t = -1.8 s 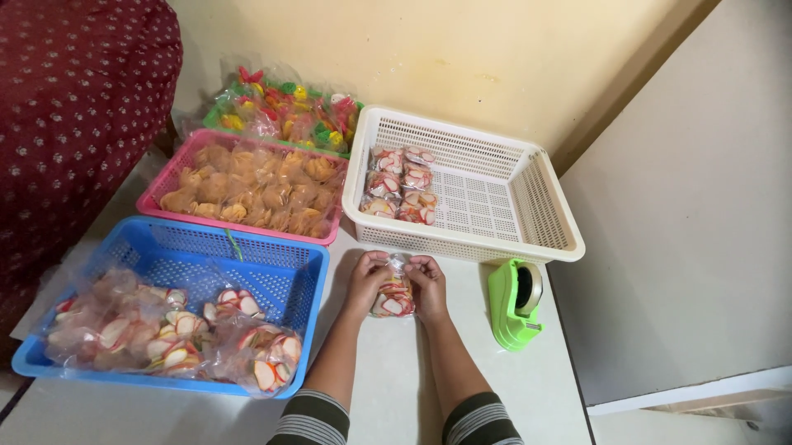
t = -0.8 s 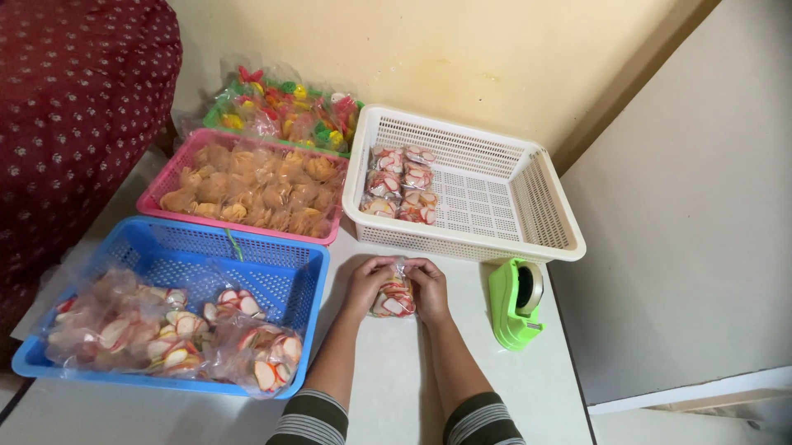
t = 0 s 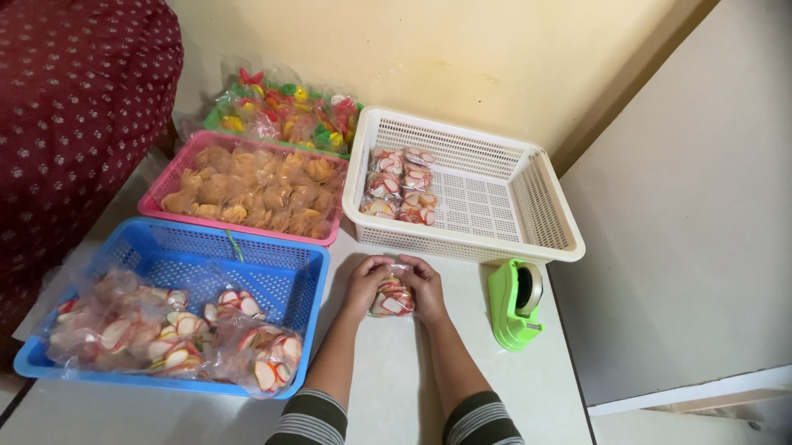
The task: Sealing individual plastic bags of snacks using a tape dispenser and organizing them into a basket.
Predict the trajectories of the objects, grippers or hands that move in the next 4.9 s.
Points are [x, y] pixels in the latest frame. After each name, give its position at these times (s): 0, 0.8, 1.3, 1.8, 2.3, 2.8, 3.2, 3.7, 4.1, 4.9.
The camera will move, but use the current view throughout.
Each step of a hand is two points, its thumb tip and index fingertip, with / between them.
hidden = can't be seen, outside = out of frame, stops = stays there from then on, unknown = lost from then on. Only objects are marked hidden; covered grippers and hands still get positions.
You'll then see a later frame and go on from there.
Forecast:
clear bag of red-edged white crackers: [394, 294] [394, 292] [393, 291] [395, 288] [396, 283] stops
right hand: [394, 275]/[396, 257] [394, 272]/[394, 265] [390, 273]/[392, 266] [399, 270]/[399, 262] [405, 269]/[404, 261] [405, 268]/[404, 262] [417, 269]/[416, 257] [400, 264]/[401, 253] [395, 269]/[397, 257] [418, 265]/[414, 260]

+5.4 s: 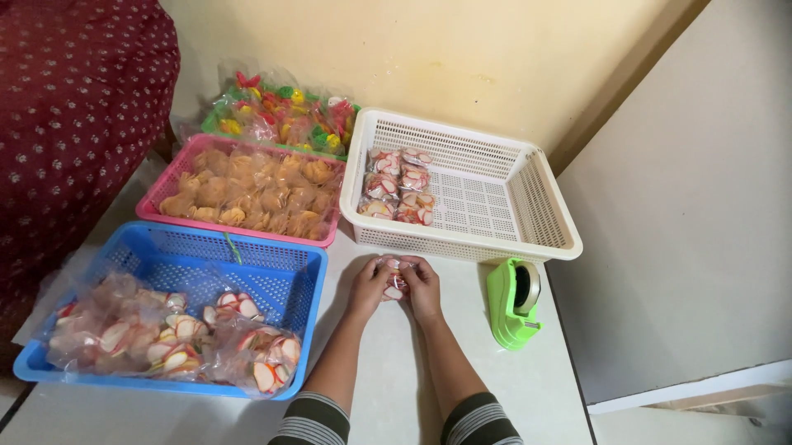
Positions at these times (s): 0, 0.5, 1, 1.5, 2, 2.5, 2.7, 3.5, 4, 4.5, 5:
right hand: [399, 266]/[399, 257] [398, 265]/[397, 258] [397, 267]/[397, 259] [416, 265]/[412, 262] [404, 265]/[404, 256] [417, 260]/[412, 254] [427, 262]/[427, 255] [528, 315]/[537, 318] [536, 337]/[539, 331] [522, 333]/[532, 338] [526, 337]/[538, 336]

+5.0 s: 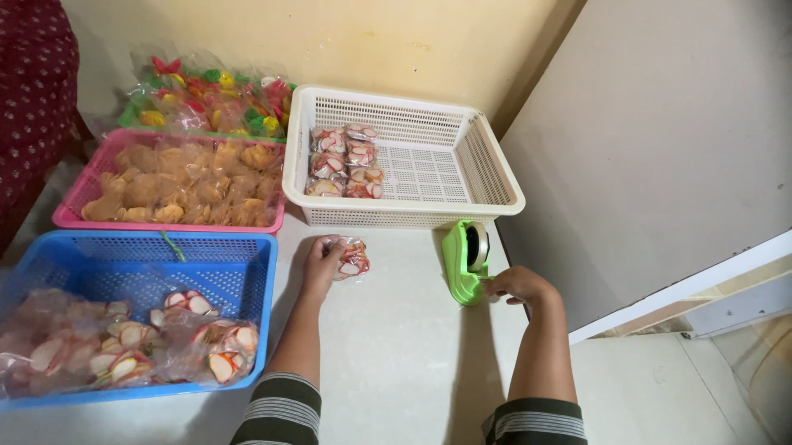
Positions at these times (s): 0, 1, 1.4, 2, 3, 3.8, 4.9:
clear bag of red-edged white crackers: [350, 257] [351, 258] [352, 257] [350, 258] [351, 256] [345, 256] [350, 241]
strip of clear tape: [481, 281] [468, 247] [361, 244] [349, 240] hidden hidden hidden
right hand: [480, 292]/[492, 289] [461, 256]/[464, 253] [360, 242]/[362, 219] [349, 248]/[349, 237] [367, 238]/[366, 225] [347, 245]/[357, 247] [350, 240]/[353, 226]

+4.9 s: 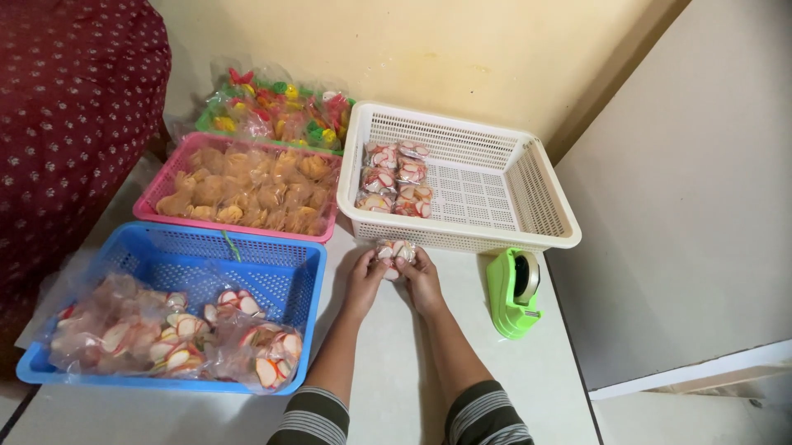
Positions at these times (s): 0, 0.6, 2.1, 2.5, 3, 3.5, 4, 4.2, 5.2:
clear bag of red-edged white crackers: [394, 257] [392, 273] [393, 274] [397, 273] [396, 264] [391, 261] [394, 271] stops
left hand: [389, 256]/[378, 246] [397, 267]/[376, 243] [368, 251]/[373, 256] [396, 265]/[375, 243] [400, 265]/[383, 250] [388, 256]/[378, 251] [386, 256]/[372, 244] [386, 255]/[381, 248] [379, 255]/[379, 253]
right hand: [394, 256]/[399, 243] [417, 253]/[407, 248] [410, 257]/[406, 255] [413, 253]/[410, 255] [404, 256]/[403, 248] [396, 262]/[397, 255] [409, 256]/[407, 244] [408, 257]/[407, 247] [414, 257]/[415, 256]

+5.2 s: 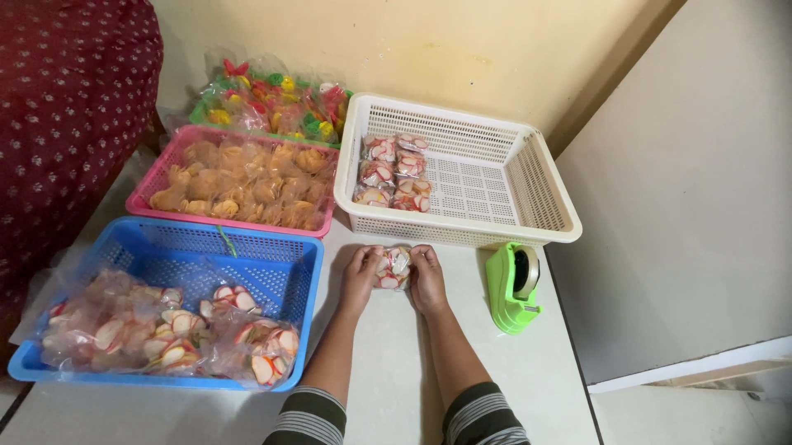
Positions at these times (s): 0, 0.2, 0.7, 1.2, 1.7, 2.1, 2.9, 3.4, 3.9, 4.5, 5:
clear bag of red-edged white crackers: [392, 268] [392, 269] [384, 261] [388, 260] [390, 260] [386, 261] [389, 265] [387, 267] [379, 249] stops
left hand: [378, 250]/[378, 248] [376, 250]/[378, 252] [372, 245]/[367, 242] [384, 252]/[369, 245] [396, 258]/[376, 240] [391, 255]/[374, 243] [370, 243]/[372, 240] [364, 246]/[366, 246] [374, 249]/[356, 232] [366, 241]/[350, 228] [379, 250]/[361, 234]
right hand: [413, 251]/[414, 251] [413, 251]/[412, 252] [396, 256]/[396, 248] [403, 253]/[407, 241] [395, 258]/[400, 243] [408, 249]/[404, 241] [412, 247]/[408, 250] [413, 249]/[404, 245] [401, 252]/[399, 246] [395, 263]/[393, 257] [404, 256]/[400, 245]

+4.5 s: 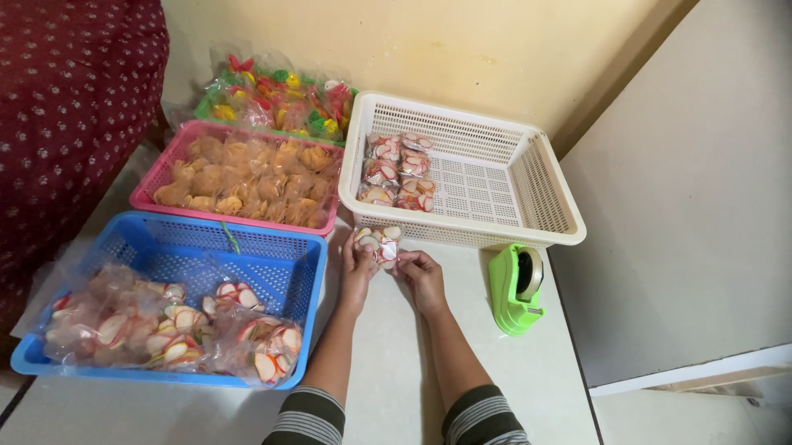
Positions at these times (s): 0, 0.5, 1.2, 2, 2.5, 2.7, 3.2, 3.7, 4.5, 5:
clear bag of red-edged white crackers: [377, 246] [382, 249] [392, 252] [388, 253] [391, 266] [390, 268] [396, 265] [397, 258] [400, 269] [396, 264]
left hand: [370, 240]/[353, 227] [381, 249]/[364, 233] [379, 248]/[368, 235] [369, 244]/[369, 239] [376, 247]/[374, 247] [374, 248]/[375, 252] [395, 258]/[384, 242] [401, 259]/[385, 235] [393, 259]/[387, 244] [387, 254]/[381, 242]
right hand: [398, 262]/[396, 256] [407, 255]/[404, 244] [407, 250]/[406, 244] [413, 252]/[410, 253] [411, 253]/[408, 251] [410, 252]/[406, 250] [419, 250]/[415, 250] [416, 248]/[415, 249] [423, 253]/[420, 251] [408, 252]/[408, 241]

